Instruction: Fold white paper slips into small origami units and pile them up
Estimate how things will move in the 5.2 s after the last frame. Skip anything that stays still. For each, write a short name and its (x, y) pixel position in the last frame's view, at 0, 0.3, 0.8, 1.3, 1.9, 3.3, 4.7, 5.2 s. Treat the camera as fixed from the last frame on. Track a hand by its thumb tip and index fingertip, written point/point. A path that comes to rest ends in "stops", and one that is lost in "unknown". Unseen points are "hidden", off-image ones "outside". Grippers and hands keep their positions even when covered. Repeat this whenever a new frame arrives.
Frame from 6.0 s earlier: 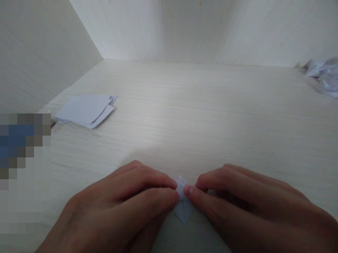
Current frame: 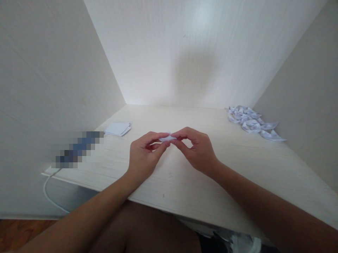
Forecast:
small folded white origami paper: (168, 138) (168, 138) (166, 139) (166, 140) (166, 140) (165, 142) (165, 149) (165, 143)
left hand: (171, 142)/(169, 135) (170, 142)/(168, 134) (171, 142)/(168, 133) (170, 143)/(170, 135) (169, 143)/(170, 140) (168, 144)/(169, 142) (167, 151)/(168, 150) (163, 148)/(162, 144)
right hand: (172, 139)/(170, 138) (170, 140)/(168, 139) (170, 141)/(169, 139) (169, 140)/(170, 139) (168, 139)/(170, 141) (170, 143)/(168, 145) (172, 148)/(169, 152) (176, 146)/(172, 147)

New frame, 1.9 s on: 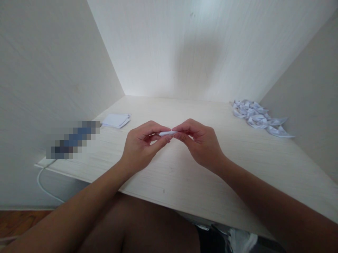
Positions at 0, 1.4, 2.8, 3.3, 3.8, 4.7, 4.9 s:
small folded white origami paper: (168, 133) (167, 135) (167, 143) (168, 136) (167, 143) (170, 143) (170, 144)
left hand: (172, 136)/(172, 133) (171, 137)/(172, 135) (170, 145)/(171, 144) (165, 141)/(165, 137) (161, 143)/(165, 143) (165, 133)/(171, 137) (166, 135)/(169, 138)
right hand: (171, 132)/(172, 134) (173, 137)/(170, 138) (176, 142)/(171, 146) (179, 140)/(176, 141) (175, 146)/(172, 148) (172, 141)/(178, 147) (172, 143)/(179, 148)

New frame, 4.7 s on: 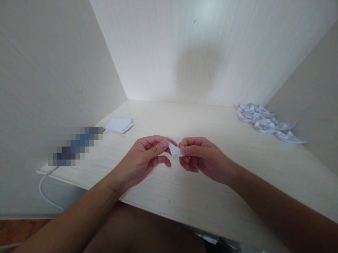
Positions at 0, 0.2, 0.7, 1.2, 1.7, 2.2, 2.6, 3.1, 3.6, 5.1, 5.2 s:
small folded white origami paper: (176, 150) (176, 152) (173, 144) (176, 139) (177, 139) (178, 142) (175, 143) (173, 144) (173, 150) (171, 153) (171, 153)
left hand: (170, 141)/(177, 144) (172, 143)/(174, 145) (170, 135)/(168, 138) (172, 136)/(172, 138) (173, 136)/(173, 138) (174, 140)/(172, 136) (173, 143)/(169, 135) (172, 144)/(168, 137) (172, 150)/(170, 141) (173, 154)/(169, 146) (174, 152)/(169, 145)
right hand: (178, 149)/(184, 155) (178, 151)/(185, 156) (178, 145)/(173, 145) (180, 137)/(177, 139) (182, 137)/(179, 136) (182, 139)/(180, 135) (179, 143)/(179, 138) (179, 144)/(178, 139) (177, 150)/(175, 145) (168, 157)/(172, 153) (168, 155)/(172, 153)

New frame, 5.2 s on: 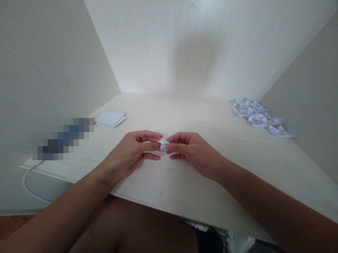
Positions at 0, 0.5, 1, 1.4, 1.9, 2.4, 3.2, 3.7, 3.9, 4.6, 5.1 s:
small folded white origami paper: (164, 145) (164, 146) (165, 145) (165, 144) (167, 144) (169, 140) (168, 141) (171, 139) (172, 140) (171, 136) (168, 140)
left hand: (167, 145)/(163, 137) (167, 146)/(162, 137) (171, 142)/(164, 138) (170, 141)/(162, 137) (172, 142)/(164, 138) (175, 138)/(167, 133) (171, 140)/(167, 136) (173, 138)/(170, 134) (173, 139)/(170, 135) (172, 133)/(168, 127) (172, 144)/(172, 138)
right hand: (161, 148)/(165, 145) (160, 150)/(164, 148) (161, 145)/(165, 146) (162, 143)/(164, 143) (164, 142)/(165, 143) (168, 136)/(168, 140) (166, 137)/(167, 141) (169, 134)/(170, 137) (170, 134)/(170, 137) (170, 134)/(173, 134) (173, 141)/(173, 142)

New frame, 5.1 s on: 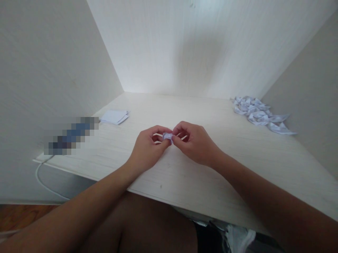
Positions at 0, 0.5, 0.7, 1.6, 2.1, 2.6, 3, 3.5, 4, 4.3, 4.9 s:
left hand: (171, 140)/(172, 134) (168, 146)/(167, 140) (170, 145)/(167, 139) (173, 146)/(167, 141) (168, 144)/(163, 143) (164, 141)/(162, 141) (164, 141)/(162, 139) (162, 137)/(164, 136) stops
right hand: (173, 137)/(173, 138) (169, 143)/(165, 145) (169, 140)/(165, 145) (170, 138)/(171, 144) (170, 137)/(173, 143) (172, 138)/(170, 140) stops

